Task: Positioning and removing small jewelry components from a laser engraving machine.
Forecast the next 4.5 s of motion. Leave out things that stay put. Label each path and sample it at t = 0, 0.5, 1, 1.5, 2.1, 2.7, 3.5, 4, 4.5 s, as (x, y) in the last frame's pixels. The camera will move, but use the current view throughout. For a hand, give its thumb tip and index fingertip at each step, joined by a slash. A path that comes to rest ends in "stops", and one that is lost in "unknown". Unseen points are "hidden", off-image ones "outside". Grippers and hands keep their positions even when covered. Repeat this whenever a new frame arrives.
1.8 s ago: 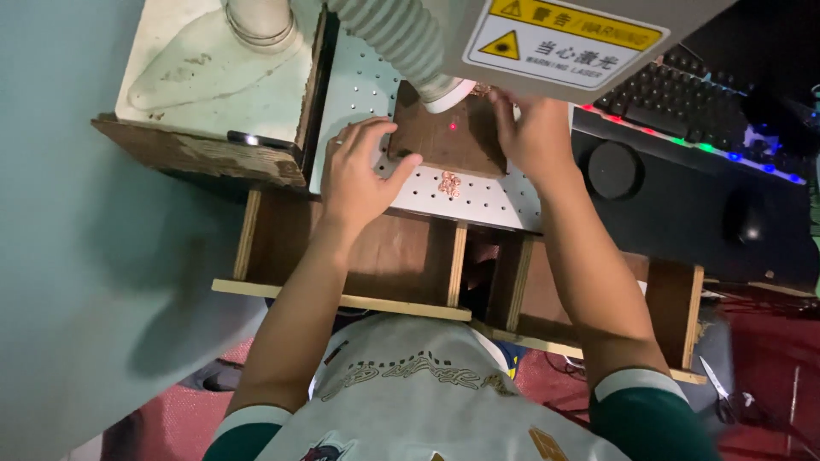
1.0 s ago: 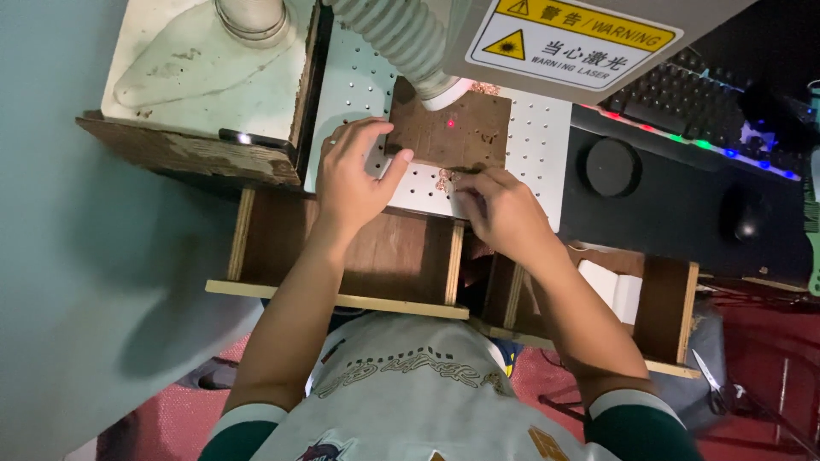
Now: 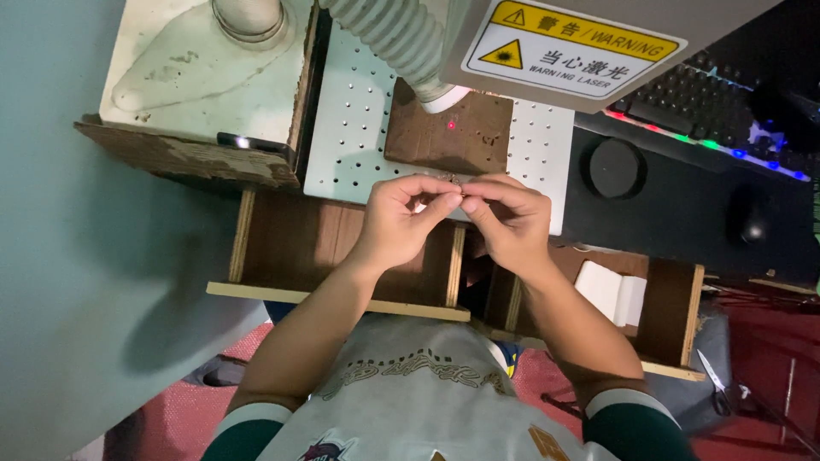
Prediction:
small rose-gold jewelry charm: (461, 193) (459, 177) (450, 145) (449, 129) stops
left hand: (457, 194)/(458, 188) (453, 183)/(448, 165) (404, 135)/(391, 125) (402, 138)/(395, 128) (404, 137)/(394, 128) (407, 139)/(396, 129) (413, 166)/(387, 116) stops
right hand: (463, 200)/(462, 189) (475, 170)/(465, 177) (460, 141)/(457, 139) (464, 126)/(458, 135) (469, 126)/(460, 122) (465, 127)/(458, 126) (476, 182)/(498, 128) stops

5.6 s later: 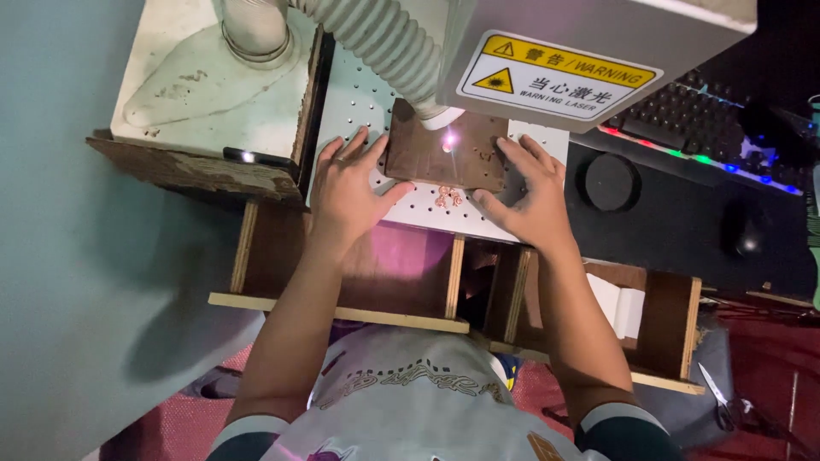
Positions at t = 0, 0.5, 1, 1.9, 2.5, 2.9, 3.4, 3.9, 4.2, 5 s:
small rose-gold jewelry charm: hidden hidden hidden hidden (470, 198) (469, 210) (462, 210) (451, 171) (447, 151) (449, 146)
left hand: (409, 186)/(384, 134) (410, 187)/(384, 135) (411, 186)/(386, 136) (411, 185)/(386, 138) (413, 182)/(379, 128) (468, 225)/(452, 173) (460, 216)/(444, 185) (428, 169)/(411, 152) (423, 176)/(406, 140) (423, 177)/(405, 141)
right hand: (473, 198)/(498, 144) (474, 197)/(498, 145) (447, 155)/(447, 144) (466, 202)/(459, 199) (475, 205)/(471, 199) (480, 199)/(468, 200) (465, 214)/(461, 206) (458, 165)/(457, 168) (454, 145)/(456, 145) (465, 142)/(460, 137)

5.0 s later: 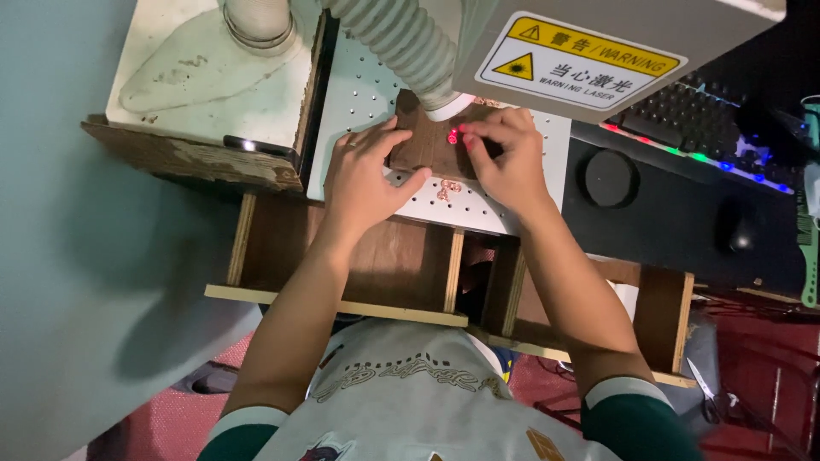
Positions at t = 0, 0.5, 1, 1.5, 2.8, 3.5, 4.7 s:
left hand: (426, 170)/(408, 133) (426, 170)/(408, 133) (424, 168)/(408, 133) (425, 170)/(408, 134) (433, 181)/(393, 120) stops
right hand: (469, 134)/(464, 129) (467, 141)/(458, 137) (463, 139)/(457, 133) (464, 139)/(456, 138) (474, 193)/(499, 133) (473, 194)/(497, 132) (473, 198)/(509, 127)

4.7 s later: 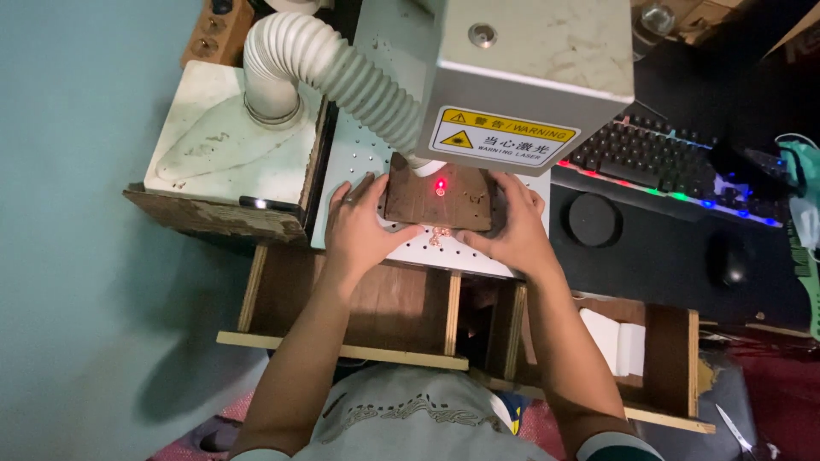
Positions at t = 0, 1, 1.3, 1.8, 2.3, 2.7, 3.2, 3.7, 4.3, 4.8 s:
small rose-gold jewelry charm: hidden hidden hidden hidden hidden hidden (451, 237) (459, 235) (441, 194) (440, 194)
left hand: (422, 231)/(383, 174) (426, 234)/(385, 171) (428, 232)/(386, 172) (427, 229)/(387, 167) (420, 214)/(386, 170) (415, 207)/(385, 170) stops
right hand: (463, 242)/(492, 178) (465, 238)/(496, 179) (478, 210)/(497, 173) (442, 190)/(443, 187) (482, 189)/(474, 182) (461, 248)/(459, 243) (468, 244)/(465, 246) (461, 237)/(465, 234) (439, 187)/(440, 187) (459, 182)/(452, 179)

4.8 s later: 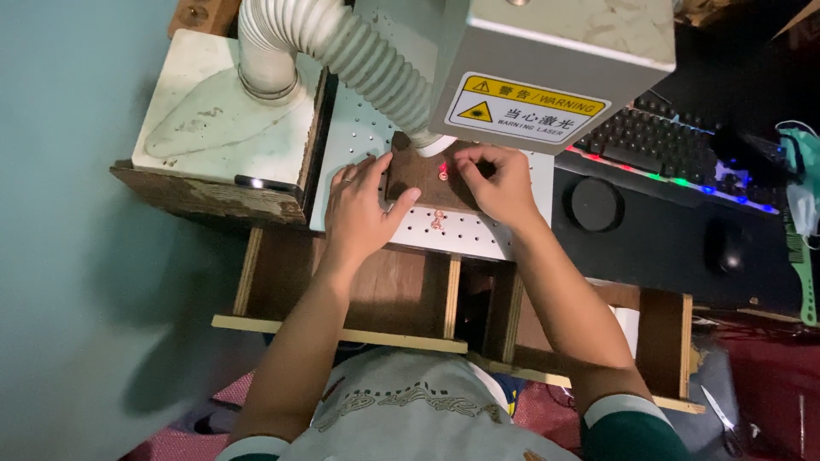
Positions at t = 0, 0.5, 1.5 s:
left hand: (416, 190)/(387, 153) (418, 192)/(388, 155) (427, 206)/(388, 153)
right hand: (462, 164)/(455, 161) (454, 176)/(445, 174) (461, 179)/(441, 173)

